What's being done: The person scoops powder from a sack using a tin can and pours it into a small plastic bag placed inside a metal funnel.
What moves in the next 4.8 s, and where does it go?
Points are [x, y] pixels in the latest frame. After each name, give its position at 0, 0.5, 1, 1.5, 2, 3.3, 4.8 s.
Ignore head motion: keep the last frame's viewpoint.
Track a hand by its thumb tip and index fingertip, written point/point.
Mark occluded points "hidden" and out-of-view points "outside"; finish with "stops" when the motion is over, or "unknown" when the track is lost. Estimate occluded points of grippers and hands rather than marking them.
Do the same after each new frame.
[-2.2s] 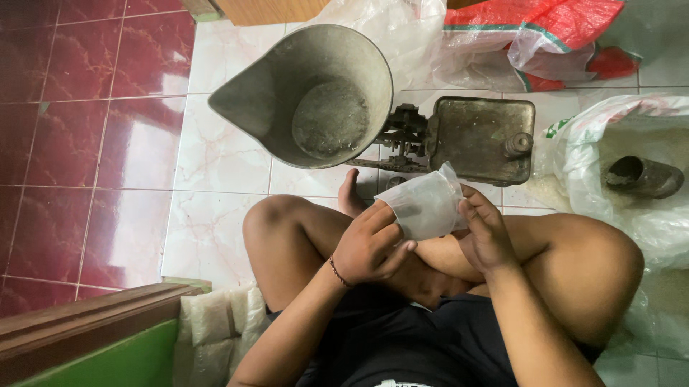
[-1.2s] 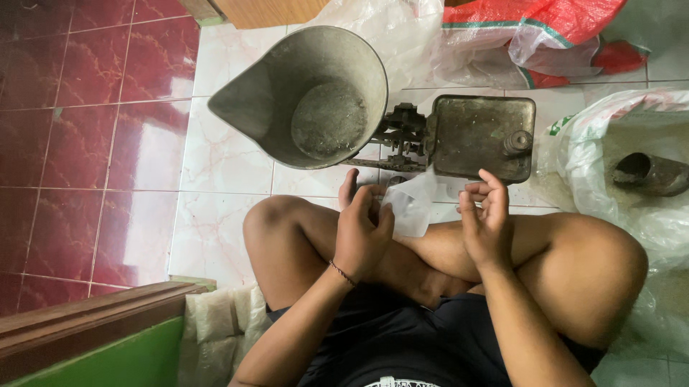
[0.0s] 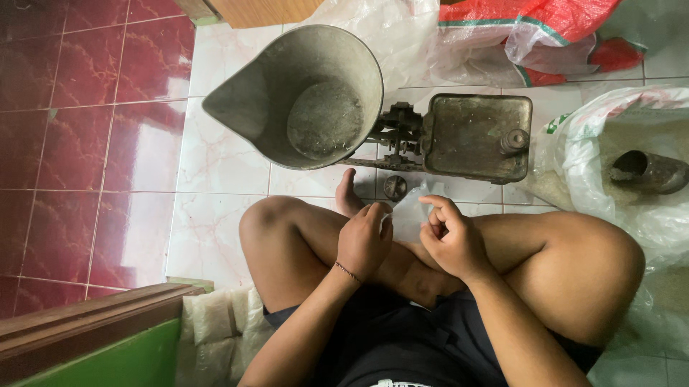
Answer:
small clear plastic bag: [410, 213] [402, 208] [402, 211] [408, 210] [425, 211] [304, 90] [328, 102]
left hand: [388, 222]/[387, 211] [386, 219]/[387, 204] [391, 224]/[393, 209] [390, 224]/[391, 209] [413, 255]/[399, 203] [339, 105]/[280, 54] [351, 119]/[315, 65]
right hand: [426, 224]/[422, 201] [429, 221]/[440, 180] [423, 222]/[426, 187] [425, 219]/[427, 190] [446, 214]/[450, 183] [669, 168]/[682, 197] [654, 172]/[679, 172]

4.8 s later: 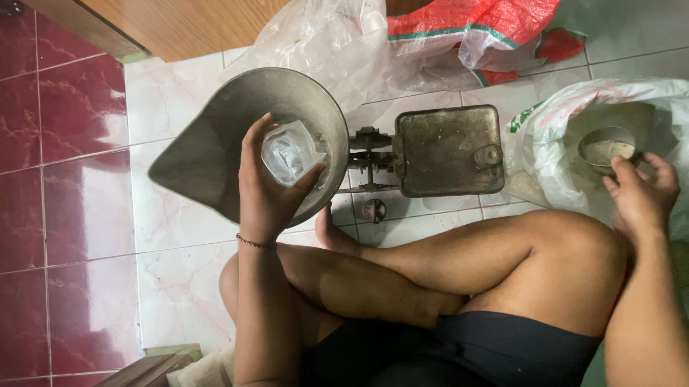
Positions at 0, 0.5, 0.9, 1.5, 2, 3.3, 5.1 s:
small clear plastic bag: [291, 154] [294, 160] [299, 164] [291, 169] [289, 171] [301, 166] [306, 168]
tin can: [608, 147] [564, 123] [333, 138] [272, 145] [272, 142] [273, 142] [491, 100]
left hand: [320, 166]/[269, 118] [323, 174]/[270, 123] [332, 186]/[275, 129] [321, 187]/[275, 129] [319, 184]/[274, 130] [322, 177]/[284, 131] [325, 176]/[305, 160]
right hand: [617, 158]/[639, 154] [587, 148]/[608, 124] [363, 159]/[387, 116] [304, 177]/[311, 139] [302, 178]/[306, 140] [303, 176]/[309, 138] [502, 130]/[540, 102]

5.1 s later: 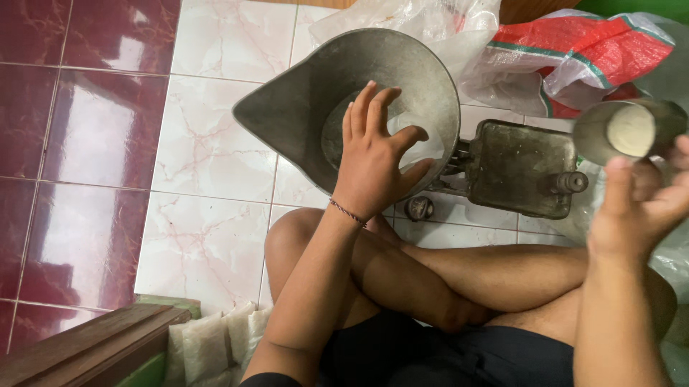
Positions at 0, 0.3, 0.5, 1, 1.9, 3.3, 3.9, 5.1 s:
small clear plastic bag: [415, 147] [424, 139] [433, 144] [427, 148] [429, 148] [422, 150] stops
tin can: [629, 130] [671, 201] [647, 210] [635, 209] [682, 184] [462, 116] [456, 118] [675, 207]
left hand: [430, 161]/[420, 139] [433, 163]/[420, 169] [440, 176]/[424, 181] [421, 142]/[403, 132] [403, 150]/[404, 137] [405, 150]/[402, 137] [405, 151]/[401, 139] [396, 148]/[396, 141]
right hand: [621, 162]/[678, 144] [675, 189]/[671, 190] [637, 204]/[678, 200] [619, 212]/[629, 201] outside [447, 160]/[502, 111] [440, 162]/[488, 122] [681, 193]/[676, 198]

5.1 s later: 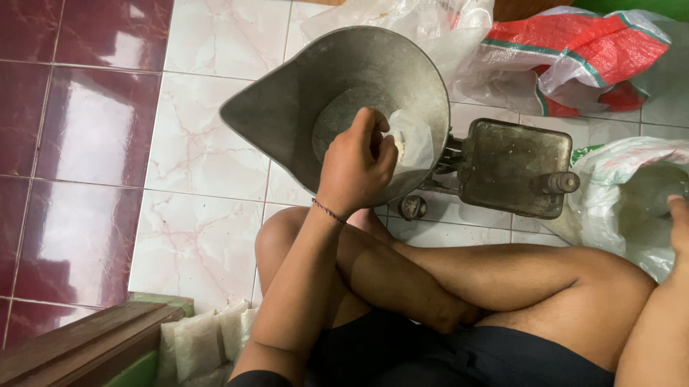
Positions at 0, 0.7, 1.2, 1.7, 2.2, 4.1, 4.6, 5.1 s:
small clear plastic bag: [409, 145] [418, 148] [418, 144] [415, 142] [411, 144] [403, 143] [409, 139] [417, 134]
tin can: [670, 204] [633, 209] [636, 204] outside [597, 90] [653, 192] [646, 195] [639, 199]
left hand: [383, 144]/[382, 136] [393, 135]/[386, 133] [394, 133]/[385, 135] [396, 136]/[391, 130] [388, 136]/[388, 129] [378, 131]/[381, 120] [381, 126]/[385, 118] [392, 126]/[394, 121]
right hand: [675, 190]/[671, 195] [621, 205]/[657, 204] [620, 198]/[658, 194] outside [607, 124]/[660, 90] [648, 193]/[664, 195] unknown

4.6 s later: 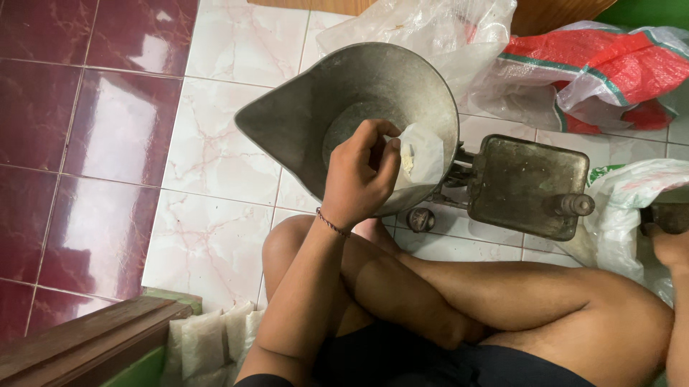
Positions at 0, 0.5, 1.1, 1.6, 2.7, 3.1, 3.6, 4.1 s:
small clear plastic bag: [419, 158] [427, 154] [428, 159] [430, 166] [427, 168] stops
tin can: [671, 219] [663, 222] outside [684, 186] [467, 128] [461, 131] [457, 135] [456, 136]
left hand: [391, 145]/[396, 136] [402, 144]/[405, 140] [402, 147]/[405, 143] [415, 161]/[426, 149] [409, 150]/[412, 143] stops

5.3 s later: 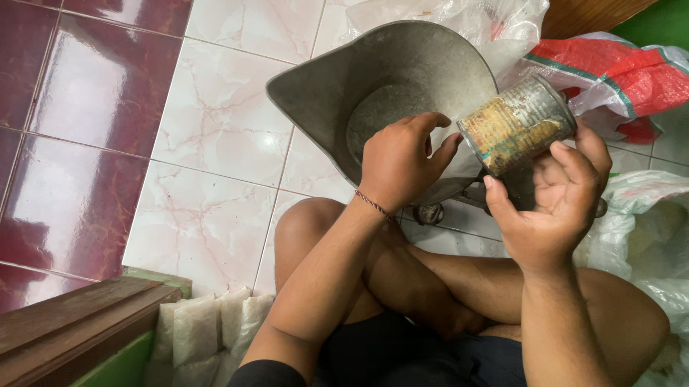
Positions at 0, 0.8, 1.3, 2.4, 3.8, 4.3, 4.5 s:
tin can: [517, 125] [477, 113] [543, 110] [641, 246] [649, 236] outside outside
left hand: [458, 138]/[446, 129] [460, 151]/[439, 147] [457, 142]/[462, 126] [470, 145]/[468, 145] [464, 222]/[464, 207] [442, 223]/[448, 207] [439, 224]/[446, 201]
right hand: [494, 176]/[553, 151] [470, 165]/[529, 113] [543, 143]/[599, 108] [636, 238]/[664, 244] [640, 239]/[666, 244] outside outside

